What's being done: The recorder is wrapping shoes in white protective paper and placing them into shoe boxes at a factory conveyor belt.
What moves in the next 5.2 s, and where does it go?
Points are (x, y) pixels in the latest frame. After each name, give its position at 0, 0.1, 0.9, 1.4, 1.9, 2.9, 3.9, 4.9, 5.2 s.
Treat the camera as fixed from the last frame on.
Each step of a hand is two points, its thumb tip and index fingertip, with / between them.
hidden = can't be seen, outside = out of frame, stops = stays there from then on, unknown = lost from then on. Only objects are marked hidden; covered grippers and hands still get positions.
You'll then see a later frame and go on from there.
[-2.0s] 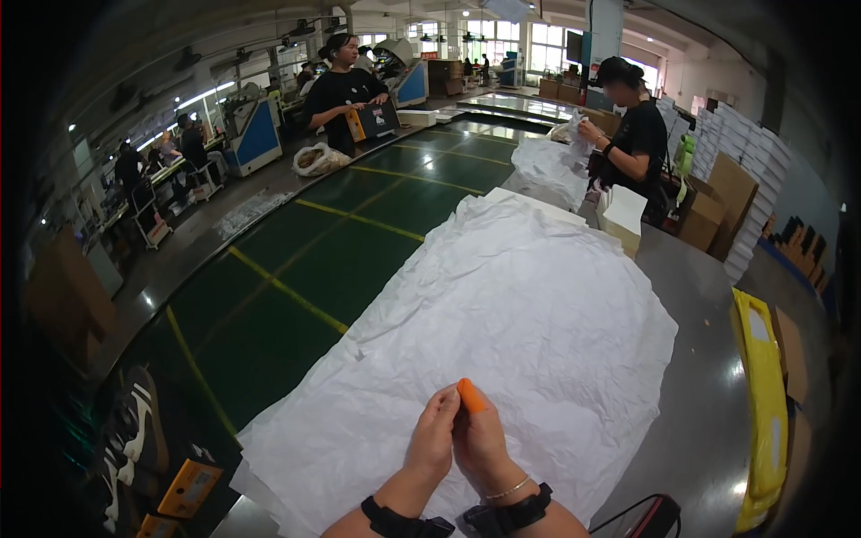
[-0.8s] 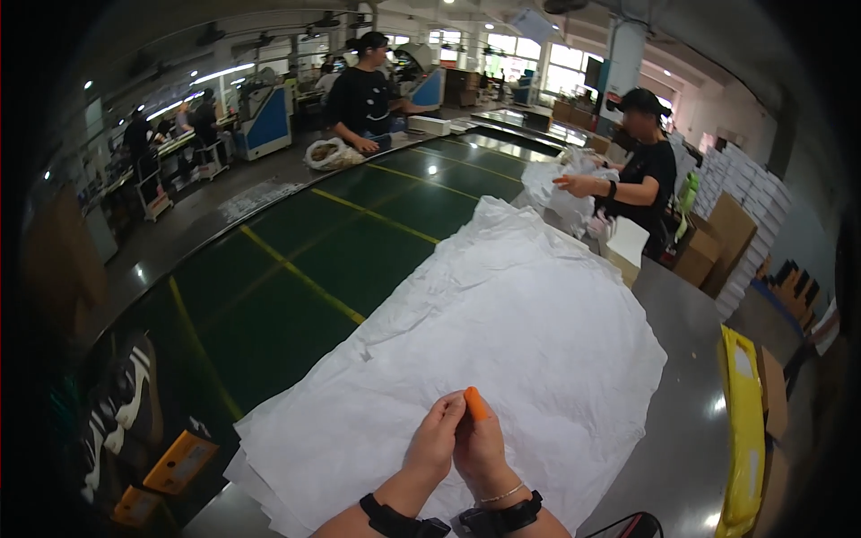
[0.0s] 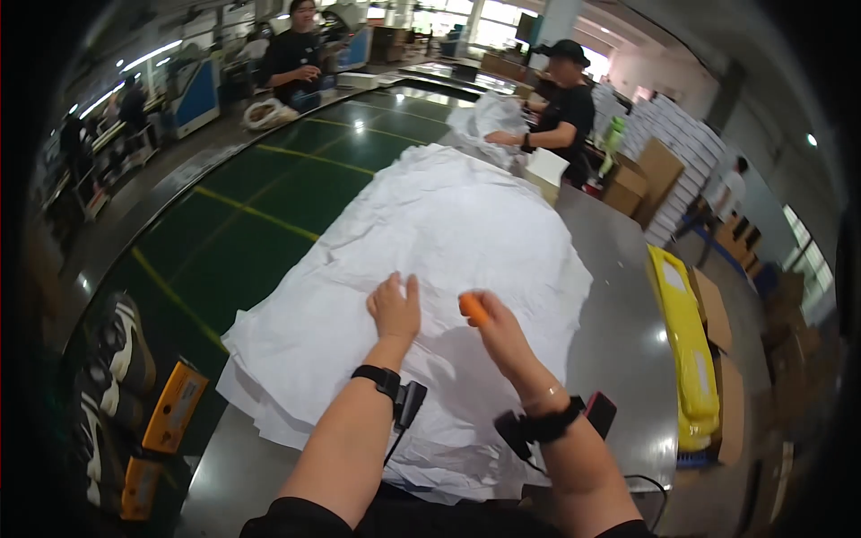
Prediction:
grey sneaker with white stripes: (128, 343) (128, 343) (128, 343) (128, 343) (132, 301) (488, 219) (449, 242) (411, 265) (435, 236)
white wrapping paper sheet: (417, 316) (417, 316) (417, 316) (417, 316) (417, 316) (417, 316) (424, 266) (411, 288) (434, 260)
left hand: (417, 282)/(401, 275) (418, 274)/(402, 271) (329, 373)/(297, 329) (311, 382)/(279, 342) (157, 334)/(141, 313) (383, 275)/(382, 256) (398, 300)/(392, 290) (399, 295)/(382, 260) (382, 298)/(383, 234)
right hand: (462, 309)/(459, 305) (468, 405)/(473, 373) (468, 408)/(467, 375) (456, 454)/(458, 414) (468, 435)/(468, 407) (494, 436)/(483, 417) (436, 290)/(431, 226) (417, 281)/(421, 256) (412, 319)/(417, 292)

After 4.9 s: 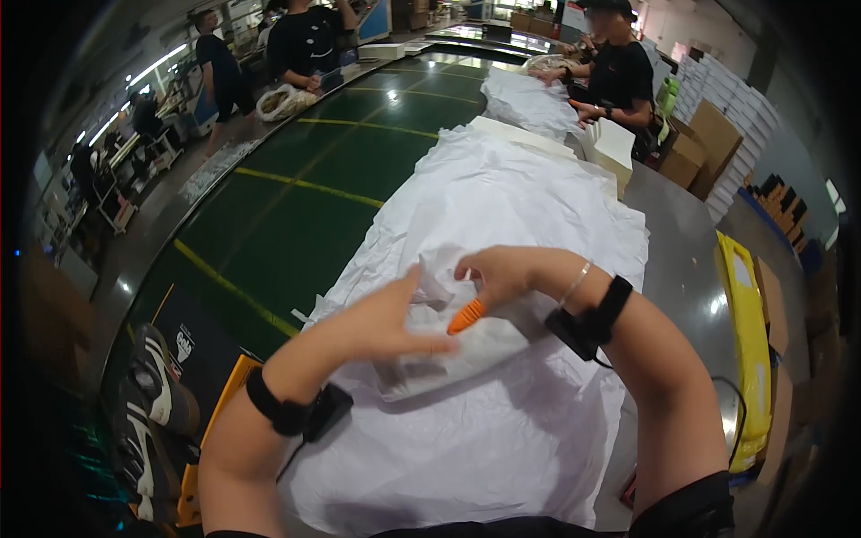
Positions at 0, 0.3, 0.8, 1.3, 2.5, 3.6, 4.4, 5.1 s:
grey sneaker with white stripes: (457, 346) (489, 312) (439, 472) (480, 378) (214, 307) (223, 293) stops
white wrapping paper sheet: (457, 336) (487, 309) (443, 449) (475, 360) (214, 307) (223, 293) stops
white wrapping paper sheet: hidden hidden hidden (602, 46) (602, 46) (534, 252) (475, 324) (464, 354)
left hand: (443, 356)/(418, 295) (421, 368)/(415, 269) (404, 493)/(423, 414) (419, 424)/(444, 318) (170, 289)/(164, 288) (441, 302)/(462, 298) (322, 426)/(325, 424) (280, 446)/(271, 400)
right hand: (465, 327)/(467, 284) (462, 406)/(467, 357) (490, 441)/(483, 380) (473, 268)/(497, 245) (483, 449)/(474, 407) (510, 397)/(515, 381) (516, 407)/(520, 430) (422, 527)/(399, 476)

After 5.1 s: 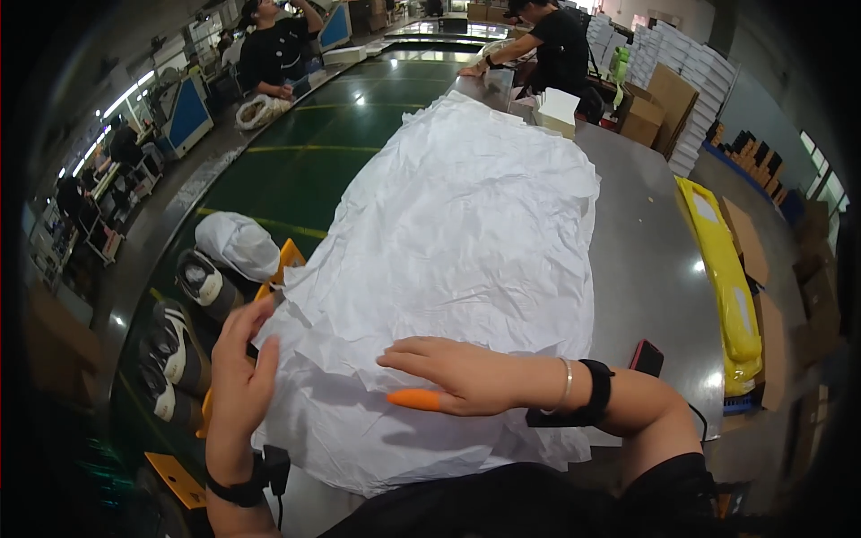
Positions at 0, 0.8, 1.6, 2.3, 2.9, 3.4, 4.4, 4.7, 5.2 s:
grey sneaker with white stripes: (207, 284) (182, 277) (214, 223) (461, 275) (458, 271) (445, 305) (450, 291) (419, 358) (459, 285)
white wrapping paper sheet: (444, 269) (444, 269) (444, 269) (428, 294) (436, 270) (423, 300) (448, 295) (424, 340) (459, 284)
left hand: (283, 351)/(276, 307) (256, 303)/(239, 277) (201, 282)/(204, 265) (378, 240)/(398, 213) (448, 316)/(443, 268) (389, 281)/(382, 269) (411, 312)/(413, 259) (402, 381)/(419, 331) (418, 329)/(431, 238)
right hand: (404, 403)/(383, 362) (515, 417)/(513, 389) (520, 417)/(509, 401) (475, 267)/(476, 250) (466, 293)/(452, 241) (469, 324)/(453, 277) (527, 257)/(496, 268) (466, 333)/(468, 279) (459, 198)/(476, 177)

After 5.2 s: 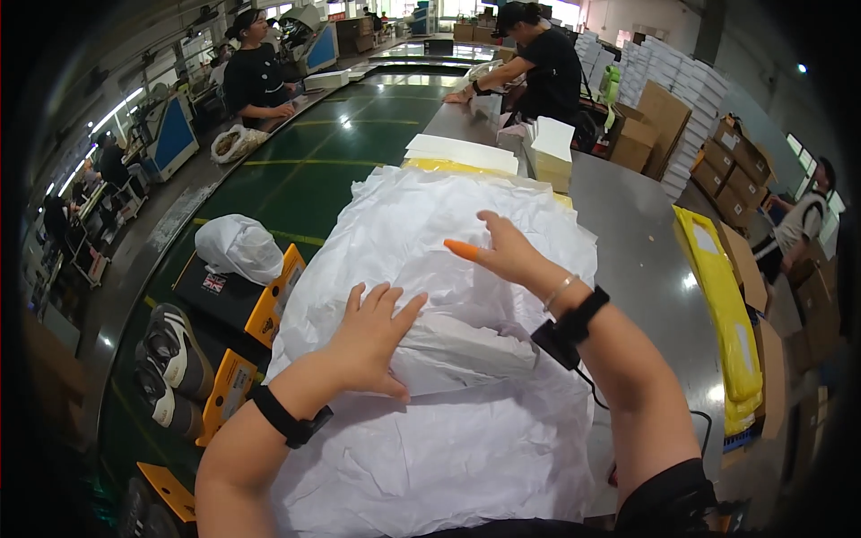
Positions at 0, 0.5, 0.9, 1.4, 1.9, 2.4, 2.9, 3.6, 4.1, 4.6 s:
grey sneaker with white stripes: (451, 352) (391, 367) (246, 244) (224, 275) (239, 243) stops
grey sneaker with white stripes: (180, 350) (180, 350) (180, 350) (180, 350) (167, 310) (513, 333) (473, 329) (441, 325) (427, 367) (442, 303)
white wrapping paper sheet: (451, 343) (386, 361) (249, 243) (225, 275) (239, 243) stops
white wrapping paper sheet: hidden hidden (425, 363) (425, 363) (425, 363) (425, 363) (420, 314) (407, 314) (416, 343) (434, 310)
left hand: (408, 400)/(418, 302) (417, 388)/(435, 302) (277, 310)/(235, 254) (221, 281)/(206, 278) (147, 294)/(155, 291) (385, 356)/(400, 332) (359, 336)/(368, 281) (410, 428)/(378, 380) (395, 313)/(388, 314) (421, 307)/(412, 255)
right hand: (449, 253)/(467, 226) (457, 389)/(440, 375) (454, 451)/(449, 411) (463, 449)/(457, 410) (527, 491)/(516, 464) (513, 502)/(511, 493) (463, 250)/(459, 237) (455, 341)/(435, 281) (451, 388)/(433, 327) (427, 293)/(423, 248)

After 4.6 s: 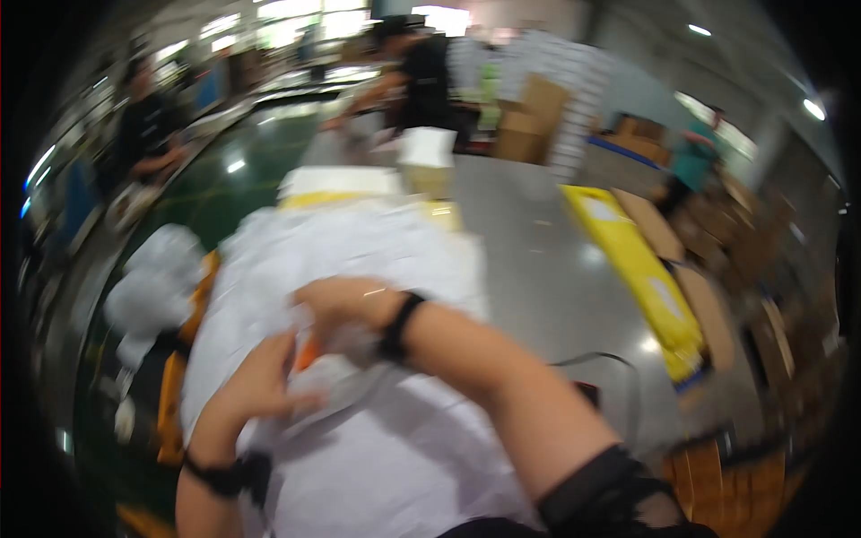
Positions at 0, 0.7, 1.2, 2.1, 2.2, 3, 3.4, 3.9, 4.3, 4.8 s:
grey sneaker with white stripes: (336, 370) (325, 425) (322, 390) (324, 387) (325, 390) (124, 340) (133, 318) stops
grey sneaker with white stripes: (134, 417) (134, 417) (134, 417) (134, 417) (134, 417) (134, 417) (110, 386) (113, 377) (287, 403) (322, 402)
white wrapping paper sheet: (336, 363) (339, 410) (326, 378) (329, 375) (330, 378) (128, 338) (133, 318) stops
left hand: (317, 379)/(295, 322) (294, 459)/(304, 408) (302, 415)/(293, 343) (319, 435)/(290, 342) (319, 434)/(292, 341) (133, 311)/(120, 306) (111, 390)/(108, 385) (132, 470)/(109, 415) (259, 478)/(254, 447) (285, 469)/(296, 446)
right hand: (321, 356)/(307, 308) (415, 313)/(389, 303) (329, 367)/(336, 348) (306, 359)/(296, 349) (308, 362)/(297, 351) (376, 449)/(360, 425) (366, 419)/(345, 389) (440, 419)/(426, 415) (476, 500)/(453, 504) (481, 508)/(460, 505)

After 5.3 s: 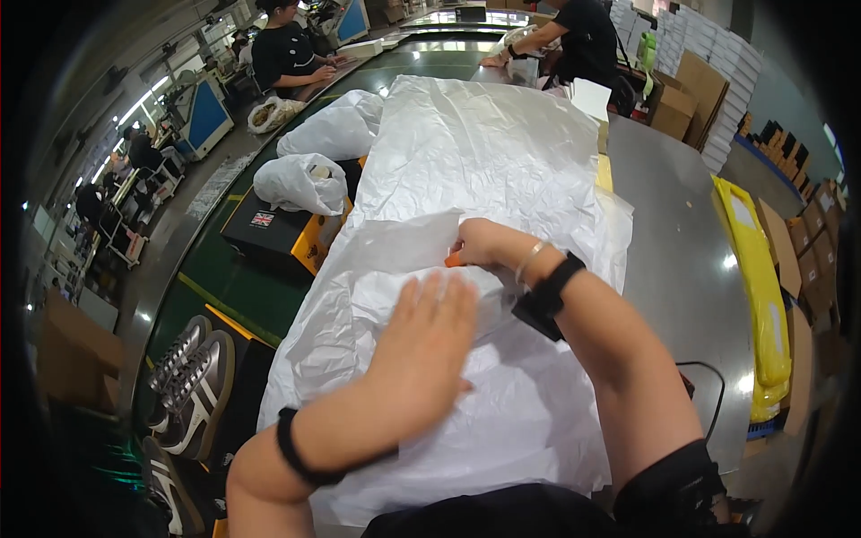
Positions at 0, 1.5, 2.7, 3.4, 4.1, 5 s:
grey sneaker with white stripes: (444, 293) (417, 309) (447, 364) (233, 254) (227, 278) (227, 278)
grey sneaker with white stripes: (198, 393) (198, 393) (198, 393) (198, 393) (183, 389) (189, 369)
white wrapping paper sheet: (424, 276) (433, 294) (453, 339) (239, 251) (227, 278) (227, 278)
left hand: (463, 364)/(472, 291) (406, 341)/(408, 262) (415, 400)/(417, 296) (241, 260)/(259, 245) (188, 351)/(173, 335) (183, 380)/(169, 357)
right hand: (450, 268)/(454, 254) (415, 289)/(416, 248) (432, 245)/(455, 220) (473, 434)/(474, 390) (449, 354)/(447, 314) (509, 443)/(510, 425)

